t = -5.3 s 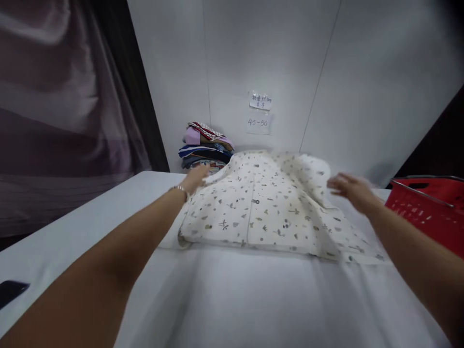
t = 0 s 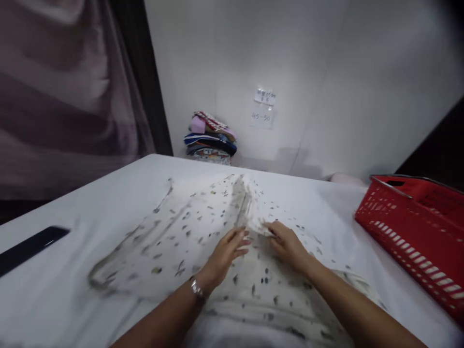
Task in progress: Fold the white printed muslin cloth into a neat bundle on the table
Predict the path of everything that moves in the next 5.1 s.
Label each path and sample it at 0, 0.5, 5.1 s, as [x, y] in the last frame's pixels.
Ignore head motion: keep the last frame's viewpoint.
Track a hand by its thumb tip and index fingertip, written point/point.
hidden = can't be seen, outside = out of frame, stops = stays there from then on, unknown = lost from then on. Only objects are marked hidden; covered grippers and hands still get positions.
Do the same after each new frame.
white printed muslin cloth: [228, 237] [230, 246] [258, 260]
left hand: [243, 234]/[249, 232] [214, 258]/[234, 257] [247, 209]/[246, 215]
right hand: [273, 236]/[263, 226] [231, 292]/[223, 282] [373, 200]/[369, 197]

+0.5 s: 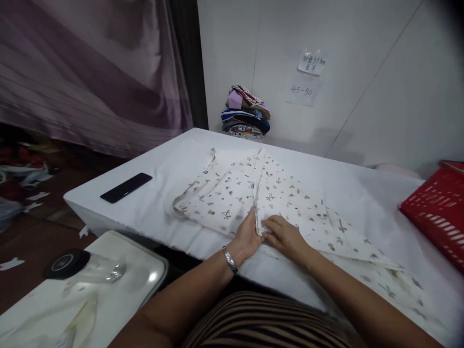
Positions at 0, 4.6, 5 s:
white printed muslin cloth: [268, 201] [292, 215] [282, 216]
left hand: [256, 206]/[271, 209] [291, 169]/[288, 176] [275, 195]/[270, 202]
right hand: [267, 233]/[261, 225] [434, 180]/[430, 177] [409, 194]/[410, 192]

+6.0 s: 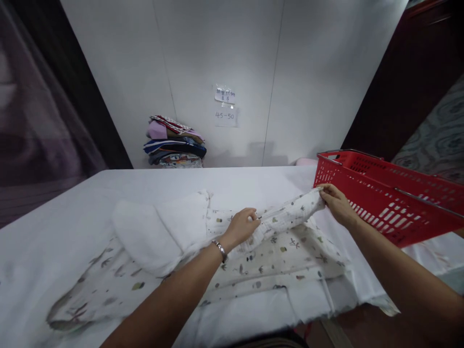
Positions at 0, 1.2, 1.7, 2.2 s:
left hand: [258, 222]/[256, 226] [263, 226]/[260, 234] [258, 227]/[258, 228] [260, 228]/[264, 233]
right hand: [318, 192]/[317, 190] [318, 191]/[318, 194] [315, 194]/[316, 199] [309, 199]/[312, 203]

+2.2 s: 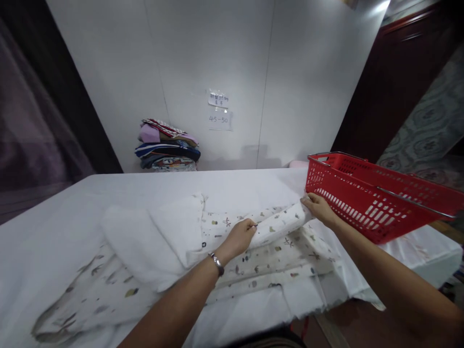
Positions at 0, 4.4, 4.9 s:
white printed muslin cloth: [203, 246] [235, 257] [236, 258]
left hand: [255, 229]/[258, 234] [178, 280]/[180, 280] [171, 295]/[169, 301]
right hand: [301, 200]/[303, 203] [302, 223]/[304, 225] [303, 223]/[306, 225]

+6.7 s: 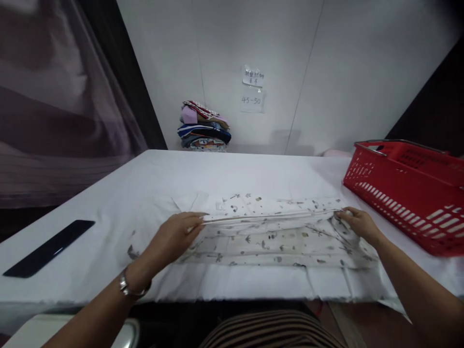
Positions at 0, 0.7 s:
left hand: [204, 225]/[206, 226] [192, 227]/[195, 223]
right hand: [335, 212]/[337, 216] [335, 221]/[336, 221]

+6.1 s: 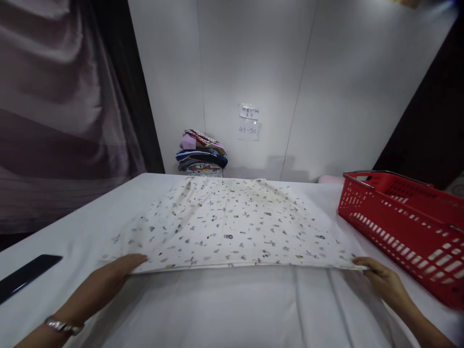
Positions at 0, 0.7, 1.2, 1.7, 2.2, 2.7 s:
white printed muslin cloth: [233, 224] [227, 236] [226, 234] [231, 238] stops
left hand: [125, 271]/[144, 262] [118, 304]/[144, 288] [204, 291]/[213, 286] [238, 296]/[237, 292] [238, 288]/[235, 293] [237, 292]/[233, 299]
right hand: [362, 271]/[354, 267] [369, 297]/[356, 291] [340, 296]/[328, 285] [289, 297]/[281, 291] [276, 289]/[270, 289] [277, 293]/[270, 292]

